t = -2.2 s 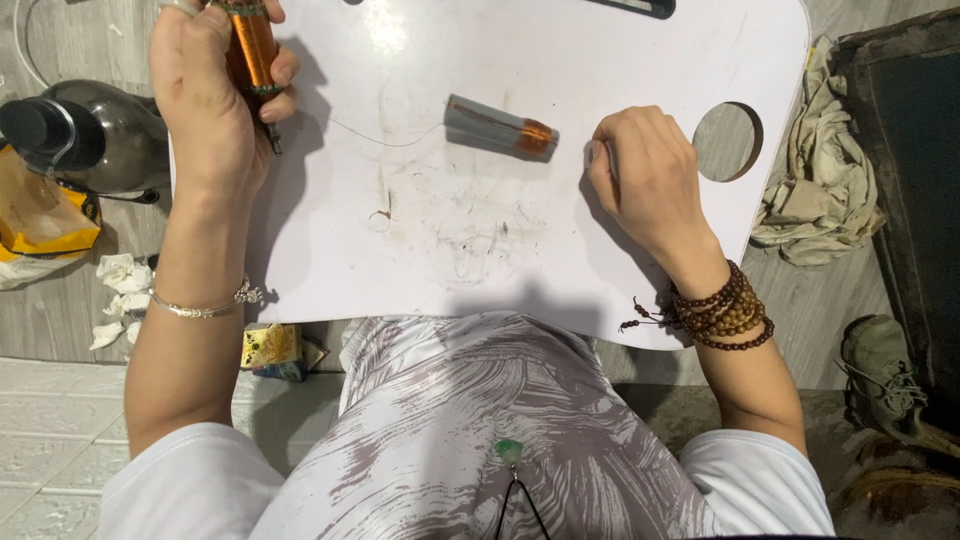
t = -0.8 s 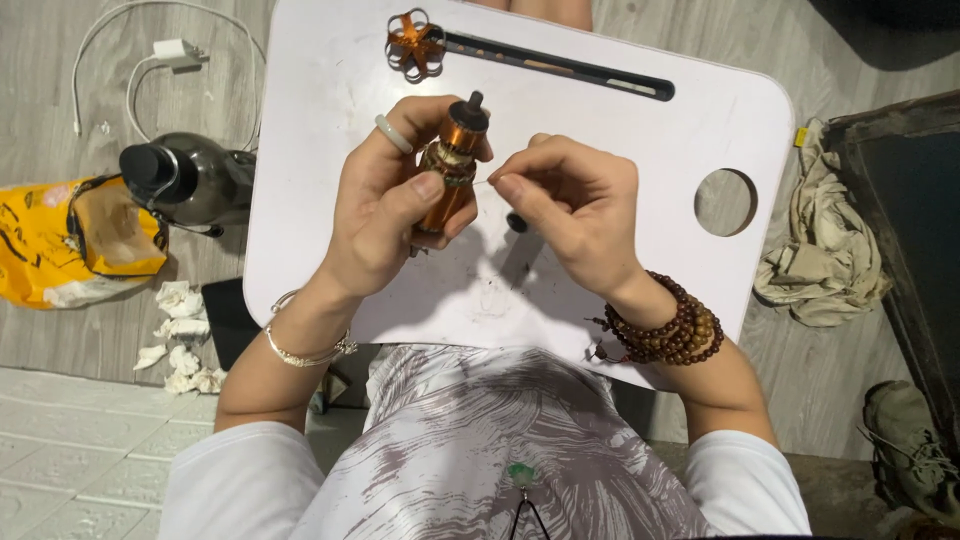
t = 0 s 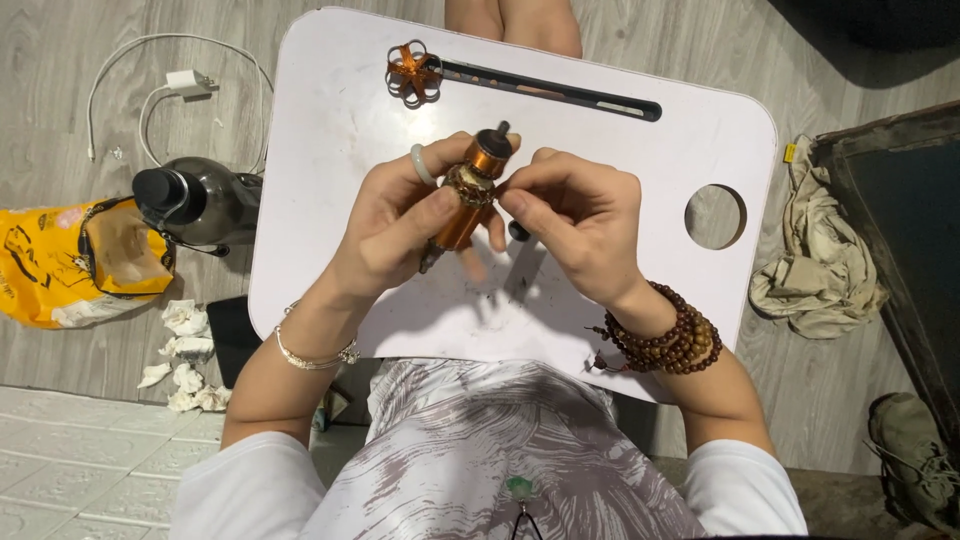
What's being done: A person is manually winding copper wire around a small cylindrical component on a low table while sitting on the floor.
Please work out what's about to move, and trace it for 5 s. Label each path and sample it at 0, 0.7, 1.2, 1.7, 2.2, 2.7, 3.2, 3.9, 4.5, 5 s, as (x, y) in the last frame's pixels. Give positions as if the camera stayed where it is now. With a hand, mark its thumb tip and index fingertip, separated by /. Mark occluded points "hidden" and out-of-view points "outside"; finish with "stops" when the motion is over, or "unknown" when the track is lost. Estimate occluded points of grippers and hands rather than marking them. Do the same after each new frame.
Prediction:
copper-wound motor rotor: (466, 192) (473, 185) (468, 176) (465, 169) (466, 166) (486, 145) (473, 136) (476, 128) (479, 133) (414, 68)
grey tube spool with copper wire: (519, 229) (519, 229) (519, 229) (519, 229) (519, 229) (519, 229) (519, 229) (519, 229) (519, 229) (603, 170)
left hand: (452, 200)/(492, 140) (470, 206)/(512, 156) (471, 195)/(508, 159) (462, 194)/(506, 155) (458, 182)/(505, 146) (461, 136)/(487, 109) (469, 125)/(485, 104) (477, 135)/(480, 108) (486, 134)/(492, 124) (417, 71)/(430, 62)
right hand: (507, 208)/(506, 203) (505, 206)/(508, 199) (494, 188)/(497, 189) (492, 184)/(492, 185) (491, 182)/(493, 180) (494, 155)/(501, 124) (492, 140)/(490, 124) (492, 145)/(486, 124) (540, 172)/(531, 127) (587, 187)/(592, 151)

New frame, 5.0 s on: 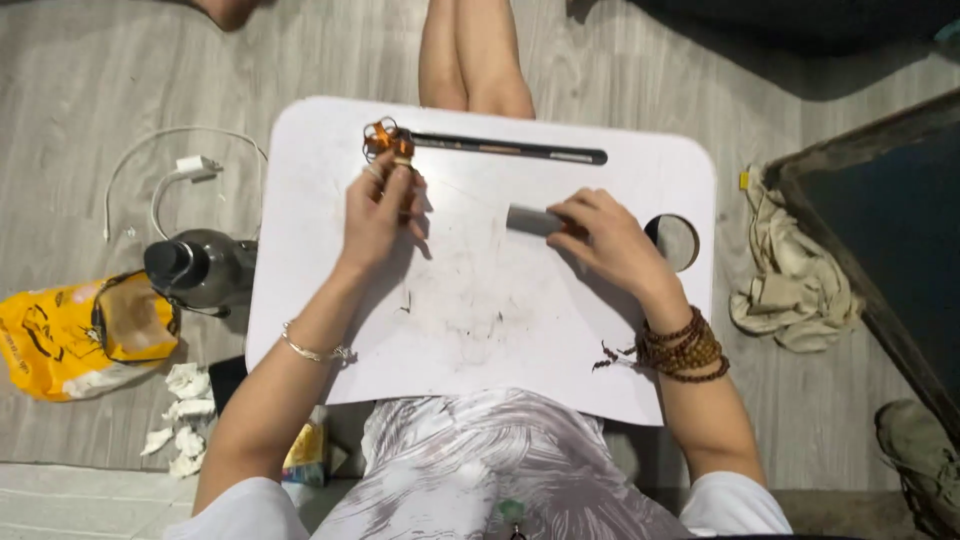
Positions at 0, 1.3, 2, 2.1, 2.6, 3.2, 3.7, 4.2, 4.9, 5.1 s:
copper-wound motor rotor: (401, 165) (391, 332) (400, 198) (379, 193) (289, 107) (296, 100) (277, 174) (297, 495) outside outside
grey tube spool with copper wire: (540, 224) hidden (474, 300) (473, 292) (470, 249) (507, 272) (593, 210) (584, 205) (648, 293) (625, 293)
thin copper wire strand: hidden (513, 343) hidden hidden hidden hidden hidden (519, 305) (560, 379) (566, 382)
left hand: (402, 167)/(413, 160) (444, 370)/(419, 252) (428, 228)/(379, 113) (402, 222)/(345, 109) (270, 130)/(250, 31) (268, 118)/(236, 23) (251, 202)/(204, 81) (368, 517)/(288, 430) outside outside
right hand: (550, 244)/(550, 216) (550, 273)/(557, 216) (521, 282)/(519, 225) (517, 278)/(513, 217) (545, 314)/(601, 208) (522, 292)/(528, 257) (660, 183)/(623, 168) (662, 158)/(625, 174) (692, 176)/(626, 184) (693, 180)/(622, 185)

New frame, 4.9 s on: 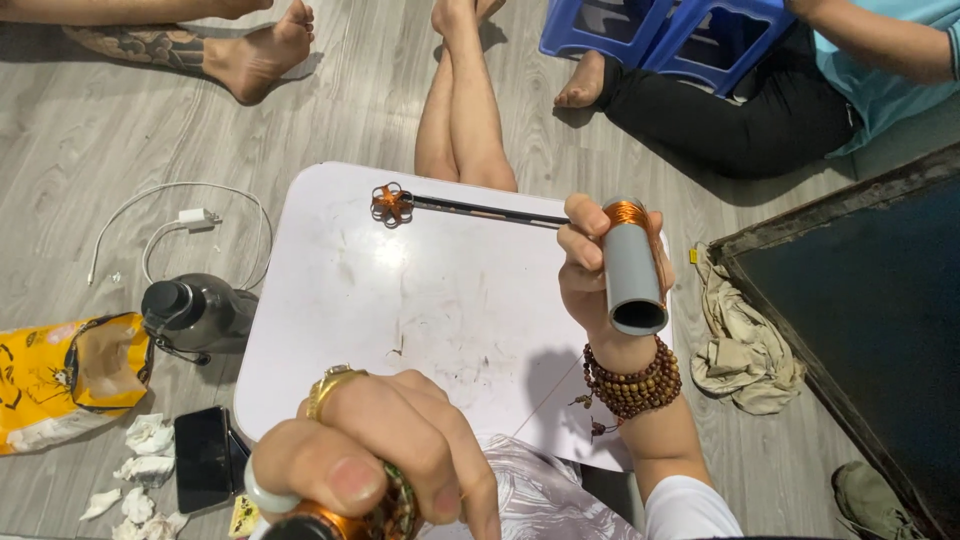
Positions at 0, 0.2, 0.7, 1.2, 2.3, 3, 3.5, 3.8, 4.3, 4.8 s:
copper-wound motor rotor: (357, 513) (398, 523) (352, 412) (448, 202) (406, 169) (412, 183) (482, 200) (526, 206) (475, 183) (548, 210)
grey tube spool with copper wire: (633, 267) (622, 267) (612, 254) (585, 235) (554, 233) (544, 252) (570, 243) (583, 248) (571, 261) (604, 290)
thin copper wire strand: (552, 393) (557, 395) (521, 386) (516, 284) (497, 200) (506, 217) (564, 269) (552, 268) (564, 239) (577, 246)
left hand: (345, 520)/(371, 481) (376, 516)/(399, 508) (385, 459)/(359, 343) (467, 219)/(432, 142) (435, 179)/(384, 108) (451, 182)/(400, 120) (525, 197)/(482, 149) (559, 199)/(536, 154) (508, 185)/(477, 132) (582, 221)/(557, 166)
right hand: (658, 216)/(605, 220) (659, 219)/(601, 222) (669, 229)/(609, 209) (640, 252)/(645, 227) (624, 269)/(627, 259) (618, 295)/(648, 258) (568, 284)/(579, 273) (557, 274)/(559, 269) (601, 245)/(579, 243) (592, 230)/(586, 219)

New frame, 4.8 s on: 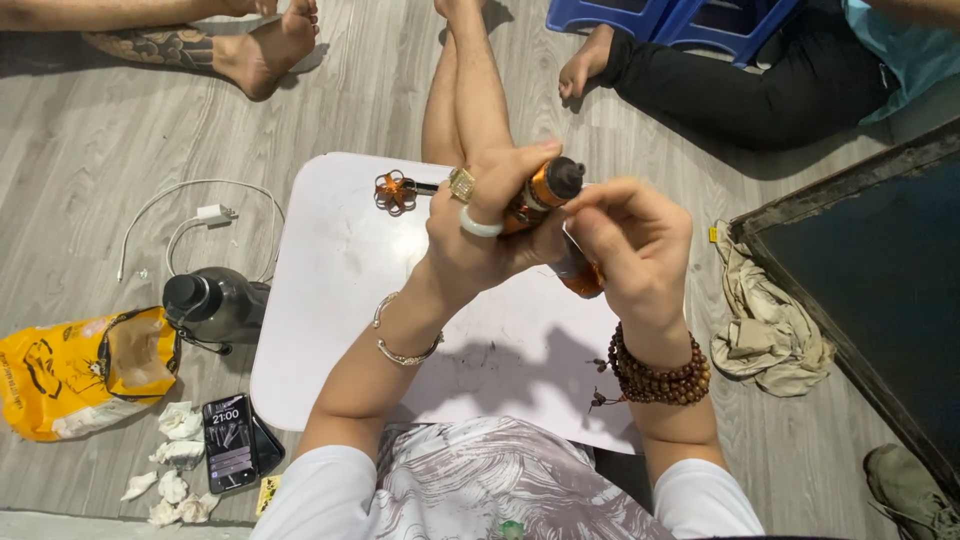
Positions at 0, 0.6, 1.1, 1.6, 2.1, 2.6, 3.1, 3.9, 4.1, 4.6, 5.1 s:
copper-wound motor rotor: (537, 197) (292, 120) (447, 169) (321, 131) (405, 146) (524, 182) (533, 198) (514, 190) (509, 192) (488, 200) (444, 195)
grey tube spool with copper wire: (576, 270) (441, 188) (526, 238) (579, 155) (498, 241) (494, 336) stops
thin copper wire strand: (570, 233) hidden hidden hidden hidden (558, 211) (567, 213) (548, 209) (545, 200) (540, 182) hidden
left hand: (573, 207)/(542, 152) (319, 116)/(260, 67) (480, 163)/(435, 99) (349, 134)/(295, 70) (436, 163)/(410, 91) (543, 202)/(552, 127) (523, 196)/(569, 139) (536, 220)/(545, 136) (531, 220)/(542, 138) (511, 232)/(524, 143) (467, 236)/(476, 139)
right hand: (584, 217)/(578, 205) (725, 193)/(697, 198) (511, 271)/(501, 192) (595, 151)/(559, 143) (514, 237)/(507, 216) (582, 217)/(570, 215) (589, 224)/(584, 220) (558, 213)/(555, 212) (555, 198)/(554, 197) (558, 174)/(557, 175) (565, 155)/(562, 159)

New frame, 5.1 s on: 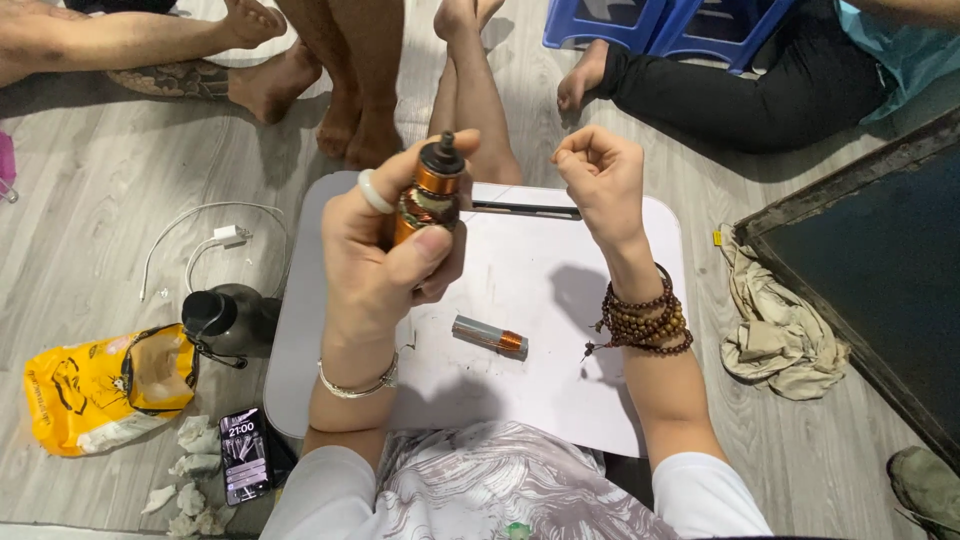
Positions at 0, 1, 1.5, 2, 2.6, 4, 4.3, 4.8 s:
copper-wound motor rotor: (429, 198) (427, 175) (427, 222) (512, 200) (507, 203) (524, 206) (534, 205) (536, 213)
thin copper wire strand: hidden hidden hidden hidden (561, 217) (572, 286) stops
left hand: (453, 237)/(458, 142) (449, 205)/(456, 122) (453, 255)/(468, 154) (543, 230)/(546, 141) (513, 220)/(550, 146) (527, 240)/(553, 145) (518, 209)/(552, 146) (522, 230)/(565, 155)
right hand: (558, 157)/(555, 160) (586, 139)/(586, 147) (625, 144)/(622, 150) (565, 241)/(558, 189) (580, 219)/(578, 215) (588, 225)/(587, 219) (596, 225)/(597, 220) (595, 225)/(596, 219)

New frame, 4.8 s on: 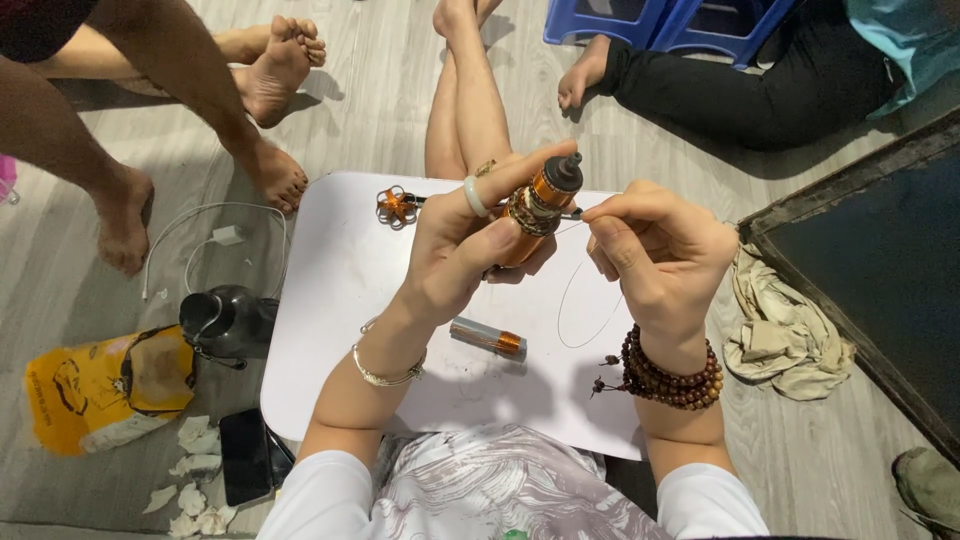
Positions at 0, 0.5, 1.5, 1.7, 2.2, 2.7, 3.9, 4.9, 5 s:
copper-wound motor rotor: (534, 212) (546, 223) (539, 211) (551, 222) (545, 197) (538, 195) (484, 146) (510, 169) (507, 170)
left hand: (520, 229)/(564, 152) (531, 243)/(557, 167) (532, 227)/(556, 160) (543, 246)/(566, 173) (530, 221)/(554, 150) (529, 224)/(549, 145) (495, 168)/(489, 92) (518, 193)/(526, 119) (516, 196)/(527, 121)
right hand: (595, 222)/(596, 216) (596, 230)/(597, 223) (605, 228)/(604, 219) (606, 222)/(607, 214) (595, 215)/(596, 212) (581, 213)/(583, 208) (574, 256)/(578, 206) (723, 196)/(705, 177) (754, 195)/(743, 183)

